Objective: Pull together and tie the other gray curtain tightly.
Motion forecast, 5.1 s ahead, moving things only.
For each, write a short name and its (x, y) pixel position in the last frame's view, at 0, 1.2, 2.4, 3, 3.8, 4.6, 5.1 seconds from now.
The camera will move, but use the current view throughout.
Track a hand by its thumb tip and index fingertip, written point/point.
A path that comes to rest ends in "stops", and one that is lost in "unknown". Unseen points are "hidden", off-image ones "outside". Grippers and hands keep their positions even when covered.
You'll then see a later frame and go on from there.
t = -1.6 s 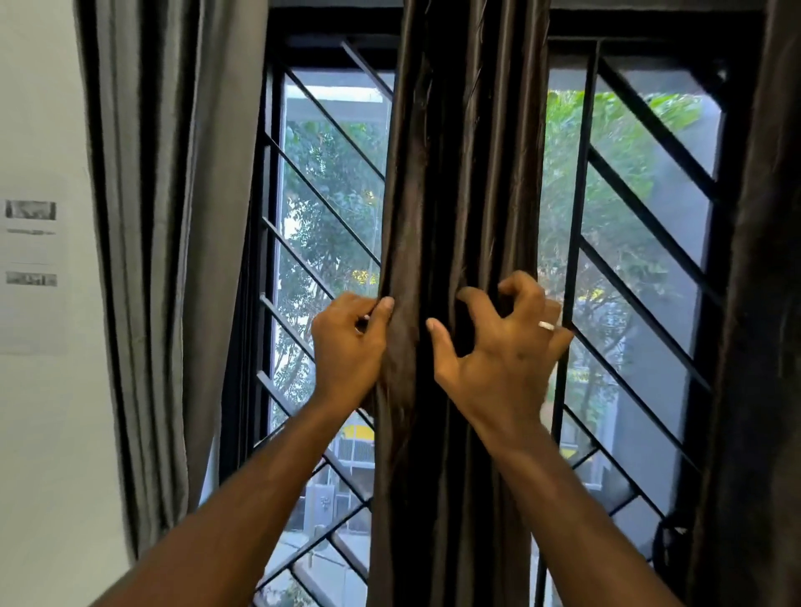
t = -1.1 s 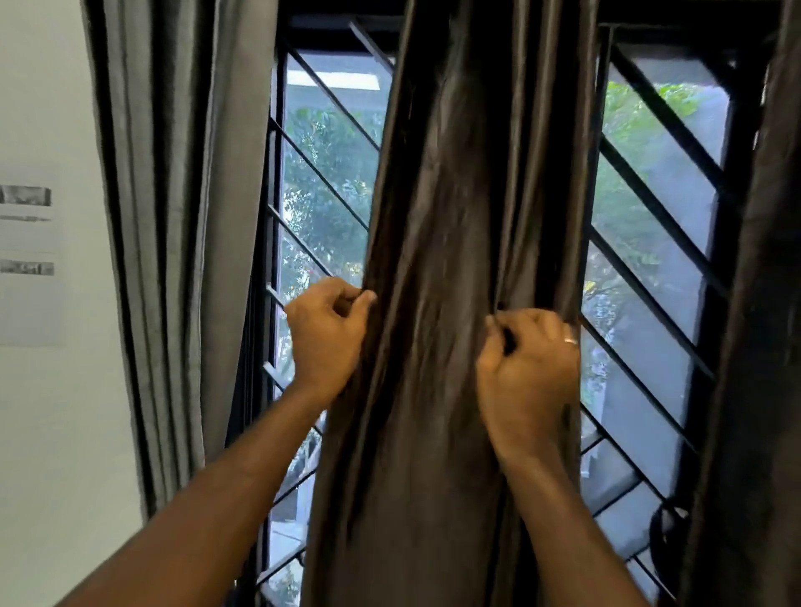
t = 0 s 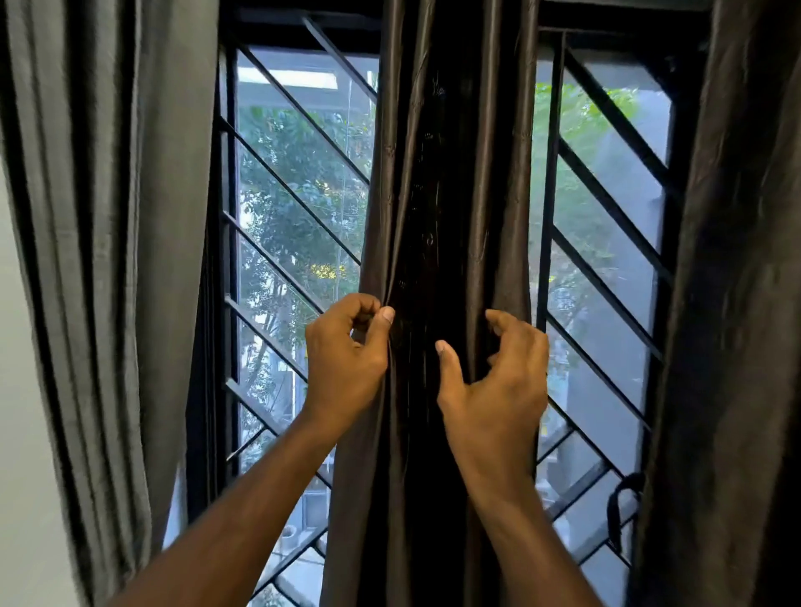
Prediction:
dark brown curtain: (438, 288) (456, 290) (456, 285) (439, 294) (439, 292) (445, 291) (438, 290)
left hand: (385, 306)/(382, 317) (406, 313)/(403, 326) (440, 313)/(435, 330) (415, 314)/(397, 308) (403, 314)/(395, 327) (409, 326)/(400, 333) (388, 321)/(388, 330)
right hand: (453, 342)/(489, 318) (504, 348)/(524, 328) (443, 360)/(435, 369) (471, 342)/(478, 335) (471, 372)/(471, 369) (404, 371)/(401, 376) (490, 342)/(487, 342)

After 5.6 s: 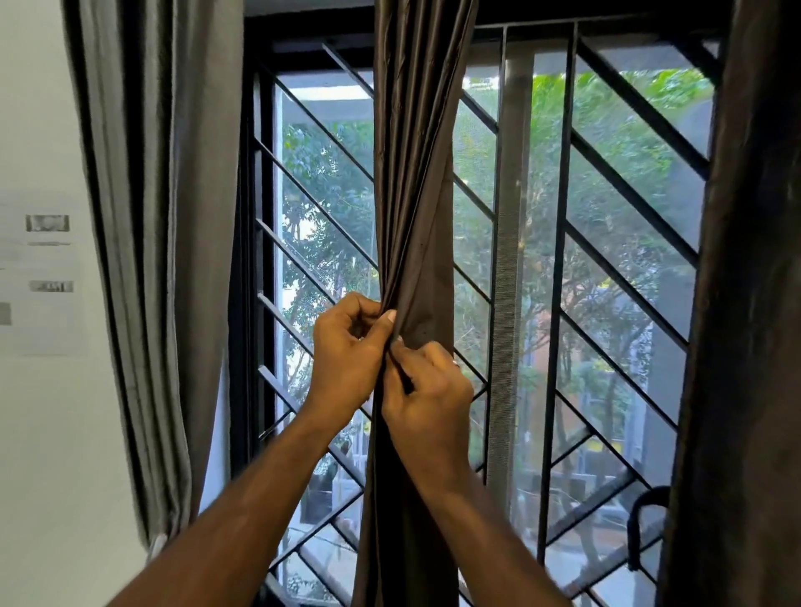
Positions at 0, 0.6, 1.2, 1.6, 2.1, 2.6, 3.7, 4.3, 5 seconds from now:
dark brown curtain: (417, 288) (402, 284) (397, 284) (386, 284) (389, 287) (405, 281) (381, 286) (389, 288) (425, 284)
brown fabric tieback with white tip: hidden hidden hidden hidden hidden hidden (423, 369) (432, 371) (442, 352)
left hand: (388, 312)/(385, 326) (378, 314)/(364, 323) (385, 312)/(376, 326) (375, 315)/(363, 322) (365, 313)/(383, 308) (371, 312)/(387, 310) (379, 322)/(369, 315) (385, 319)/(370, 315) (394, 334)/(406, 328)
right hand: (394, 353)/(389, 345) (433, 345)/(431, 341) (389, 369)/(383, 346) (379, 361)/(366, 357) (440, 362)/(433, 358) (443, 331)/(452, 330) (418, 342)/(436, 333) (432, 356)/(437, 341) (401, 369)/(429, 355)

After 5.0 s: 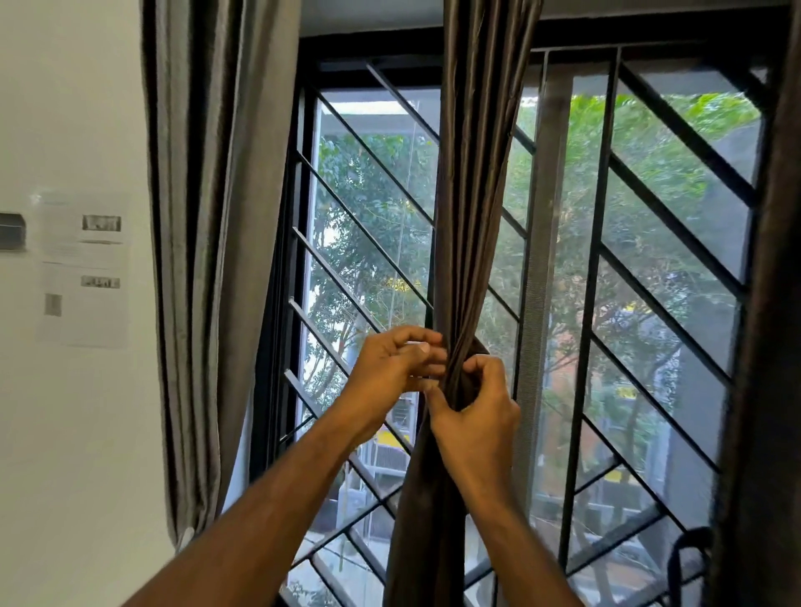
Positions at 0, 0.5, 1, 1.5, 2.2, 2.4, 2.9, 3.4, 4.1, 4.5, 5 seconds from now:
dark brown curtain: (459, 300) (467, 302) (452, 305) (465, 314) (451, 316) (441, 315) (443, 315) (455, 315) (436, 312) (428, 308) (432, 305)
brown fabric tieback with white tip: (473, 369) (414, 394) (479, 381) (475, 399) (442, 385) (431, 390) (435, 392) (459, 363) (441, 354) (433, 350) (432, 355)
left hand: (425, 348)/(437, 343) (438, 362)/(449, 359) (426, 334)/(391, 361) (459, 344)/(449, 375) (426, 370)/(439, 373) (430, 371)/(440, 375) (440, 366)/(444, 376) (447, 361)/(431, 382) (446, 356)/(433, 371) (431, 350)/(412, 370) (434, 344)/(421, 348)
right hand: (431, 383)/(460, 371) (467, 399)/(451, 367) (463, 378)/(471, 362) (459, 372)/(454, 376) (449, 358)/(427, 370) (435, 367)/(416, 380) (425, 400)/(417, 405) (467, 351)/(474, 343) (439, 368)/(428, 353) (431, 361)/(419, 339) (440, 360)/(429, 361)

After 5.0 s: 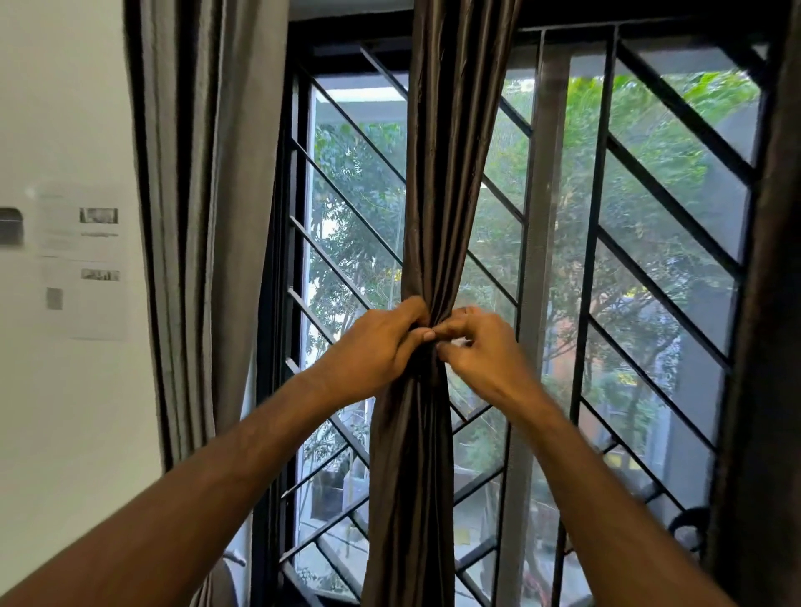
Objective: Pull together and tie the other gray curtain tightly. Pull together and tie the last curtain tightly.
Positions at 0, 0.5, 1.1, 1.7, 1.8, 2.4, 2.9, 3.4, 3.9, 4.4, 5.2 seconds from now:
dark brown curtain: (429, 290) (431, 292) (438, 271) (431, 297) (433, 294) outside stops
dark brown curtain: (771, 325) (771, 325) (771, 325) (771, 325) (771, 325) (771, 325) outside outside outside outside outside
brown fabric tieback with white tip: (429, 338) (432, 339) (431, 294) (428, 319) (433, 319) (428, 309) stops
left hand: (431, 328)/(418, 332) (436, 326)/(412, 347) (422, 259)/(408, 303) (400, 267)/(397, 304) (401, 270)/(403, 298) (575, 250)/(547, 268) outside/(790, 170) outside (751, 18)/(732, 27) outside outside
right hand: (438, 345)/(428, 346) (414, 343)/(449, 354) (446, 302)/(453, 335) (446, 349)/(463, 379) (460, 339)/(477, 371) (599, 290)/(612, 300) outside outside outside outside outside

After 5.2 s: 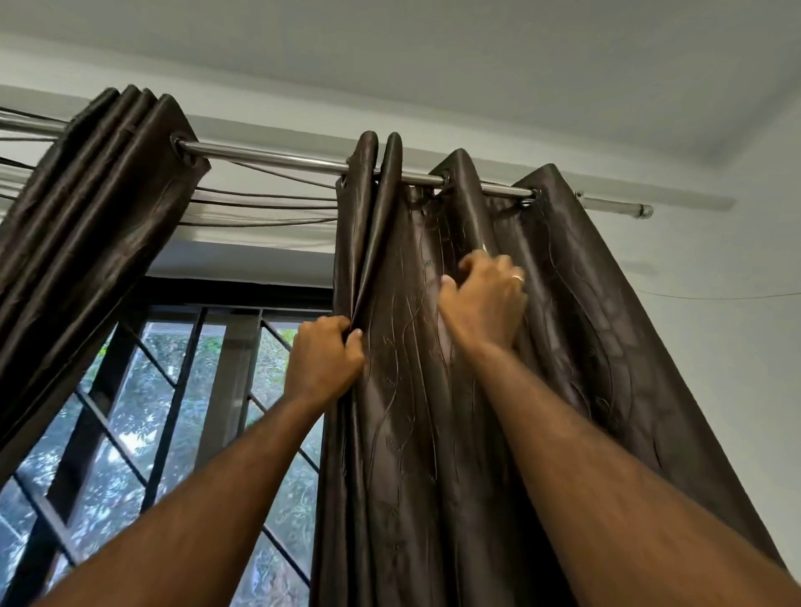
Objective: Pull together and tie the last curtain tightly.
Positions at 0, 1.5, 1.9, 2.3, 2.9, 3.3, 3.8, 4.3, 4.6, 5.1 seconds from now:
dark brown curtain: (488, 382) (398, 380) (344, 415) (370, 581) outside outside outside outside outside outside
left hand: (356, 329)/(345, 351) (359, 352)/(352, 365) (337, 386)/(334, 382) outside/(339, 599) outside outside outside outside outside outside
right hand: (439, 278)/(458, 270) (403, 325)/(406, 335) (339, 416)/(344, 418) (381, 589)/(380, 580) outside outside outside outside outside outside

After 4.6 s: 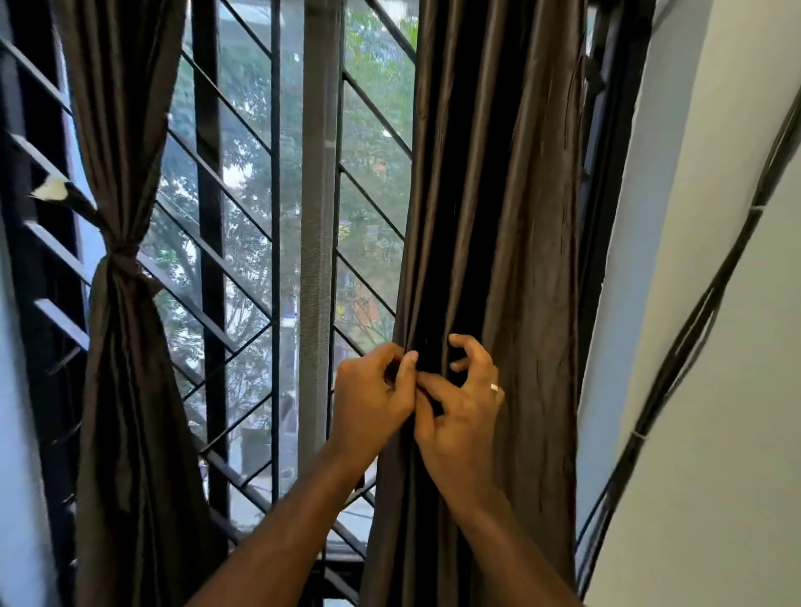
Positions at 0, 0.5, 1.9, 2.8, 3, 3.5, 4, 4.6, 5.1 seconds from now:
dark brown curtain: (486, 300) (468, 313) (459, 320) (461, 313) (456, 312) (431, 309) (435, 307) (413, 303) (417, 304)
left hand: (412, 349)/(404, 373) (395, 355)/(392, 370) (414, 364)/(408, 378) (413, 357)/(405, 375) (411, 356)/(406, 373) (409, 358)/(402, 375) (418, 354)/(397, 373) (378, 351)/(364, 366) (389, 349)/(382, 376)
right hand: (416, 381)/(411, 373) (416, 395)/(408, 389) (442, 396)/(436, 401) (496, 388)/(525, 363) (506, 389)/(512, 374) (454, 396)/(451, 401) (411, 399)/(402, 399) (448, 382)/(449, 383) (388, 396)/(385, 405)

